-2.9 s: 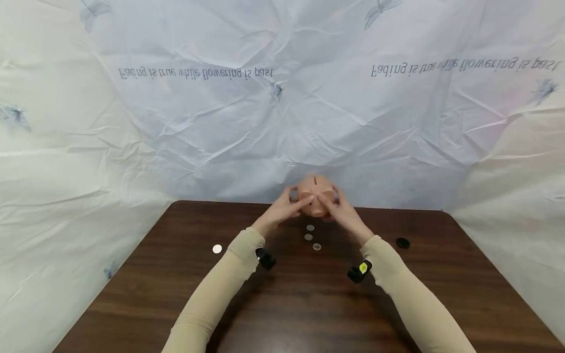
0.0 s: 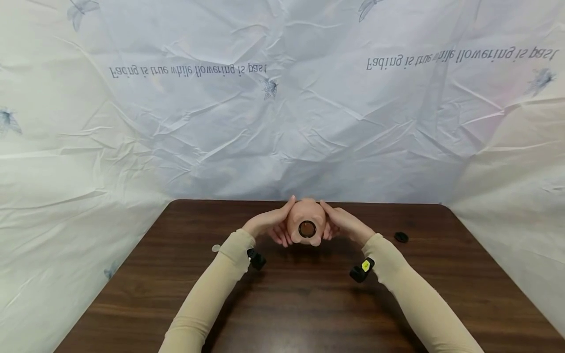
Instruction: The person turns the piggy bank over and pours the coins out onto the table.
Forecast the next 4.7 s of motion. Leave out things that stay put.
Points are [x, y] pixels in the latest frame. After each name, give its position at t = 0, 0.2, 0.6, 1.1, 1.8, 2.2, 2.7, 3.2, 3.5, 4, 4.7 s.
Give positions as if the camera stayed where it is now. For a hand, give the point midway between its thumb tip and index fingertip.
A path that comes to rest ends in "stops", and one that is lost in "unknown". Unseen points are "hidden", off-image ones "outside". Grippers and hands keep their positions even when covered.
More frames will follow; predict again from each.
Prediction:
pink piggy bank: [306, 222] [307, 218] [307, 186] [302, 205] [305, 215] [307, 220] [311, 186] [310, 209] [308, 220] [307, 218] [311, 190]
left hand: [297, 220] [301, 209] [297, 175] [296, 197] [297, 207] [297, 219] [296, 186] [300, 203] [300, 214] [299, 211] [296, 188]
right hand: [322, 217] [321, 207] [327, 178] [316, 197] [319, 208] [318, 216] [328, 191] [322, 206] [322, 214] [322, 212] [330, 189]

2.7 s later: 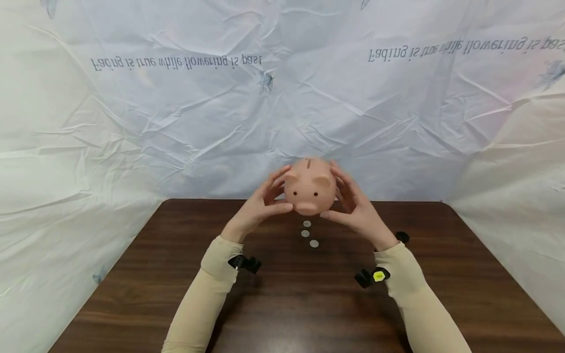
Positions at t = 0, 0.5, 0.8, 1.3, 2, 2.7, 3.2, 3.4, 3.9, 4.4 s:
pink piggy bank: [310, 186] [308, 210] [306, 221] [305, 219] [309, 190] [310, 203] [307, 224] [307, 222] [313, 185] [308, 210]
left hand: [293, 187] [298, 204] [298, 215] [297, 211] [294, 189] [299, 199] [295, 222] [297, 216] [293, 183] [296, 203]
right hand: [328, 192] [322, 206] [321, 215] [321, 213] [330, 189] [324, 200] [322, 225] [321, 217] [336, 181] [324, 202]

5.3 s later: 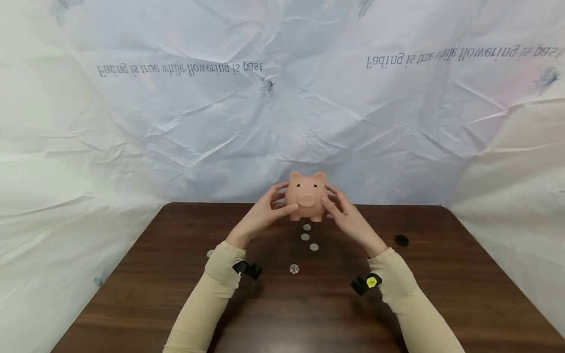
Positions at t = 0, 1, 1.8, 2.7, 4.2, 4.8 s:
pink piggy bank: [306, 196] [307, 221] [306, 209] [304, 220] [307, 223] [307, 205]
left hand: [295, 192] [299, 213] [295, 204] [296, 209] [299, 217] [299, 208]
right hand: [326, 190] [323, 212] [323, 204] [316, 208] [324, 214] [320, 202]

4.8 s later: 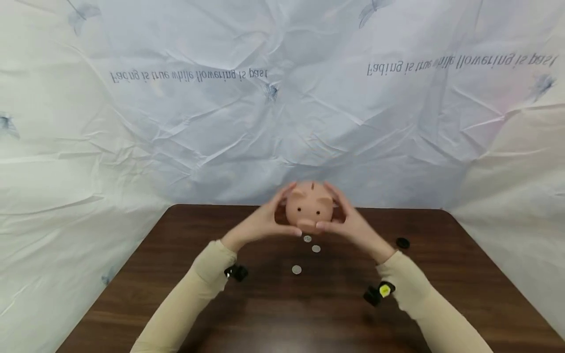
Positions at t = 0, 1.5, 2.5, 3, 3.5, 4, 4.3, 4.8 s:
pink piggy bank: [309, 206] [311, 211] [310, 234] [309, 210] [311, 212] [311, 213] [312, 212] [309, 232]
right hand: [322, 203] [324, 213] [318, 218] [323, 214] [325, 221] [320, 204] [321, 205] [321, 227]

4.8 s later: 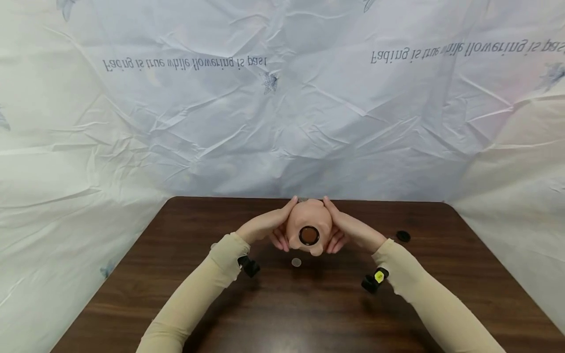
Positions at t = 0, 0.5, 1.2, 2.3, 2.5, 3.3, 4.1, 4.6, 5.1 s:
pink piggy bank: [309, 227] [308, 222] [312, 166] [310, 194] [308, 228] [311, 215] [313, 214] [314, 201] [314, 204]
left hand: [301, 219] [302, 209] [301, 157] [308, 189] [305, 212] [309, 204] [310, 200] stops
right hand: [322, 222] [321, 211] [329, 154] [323, 186] [321, 212] [324, 202] [325, 194] stops

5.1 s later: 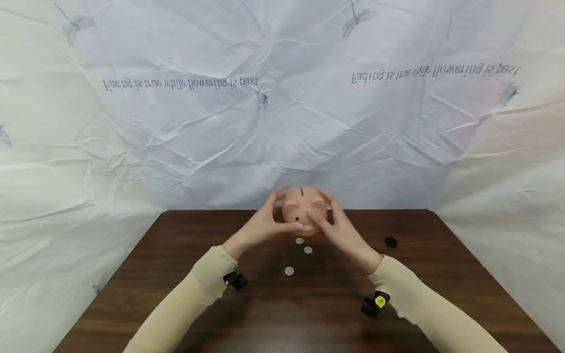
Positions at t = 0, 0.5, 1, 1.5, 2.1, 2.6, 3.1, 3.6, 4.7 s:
pink piggy bank: [304, 210] [302, 213] [303, 222] [305, 228] [306, 223] [313, 183] [306, 230] [331, 192] [344, 221]
left hand: [298, 205] [300, 207] [302, 212] [302, 213] [304, 217] [306, 195] [303, 219] [329, 185] [343, 213]
right hand: [315, 201] [314, 202] [315, 204] [316, 207] [319, 212] [328, 192] [318, 214] [345, 182] [360, 211]

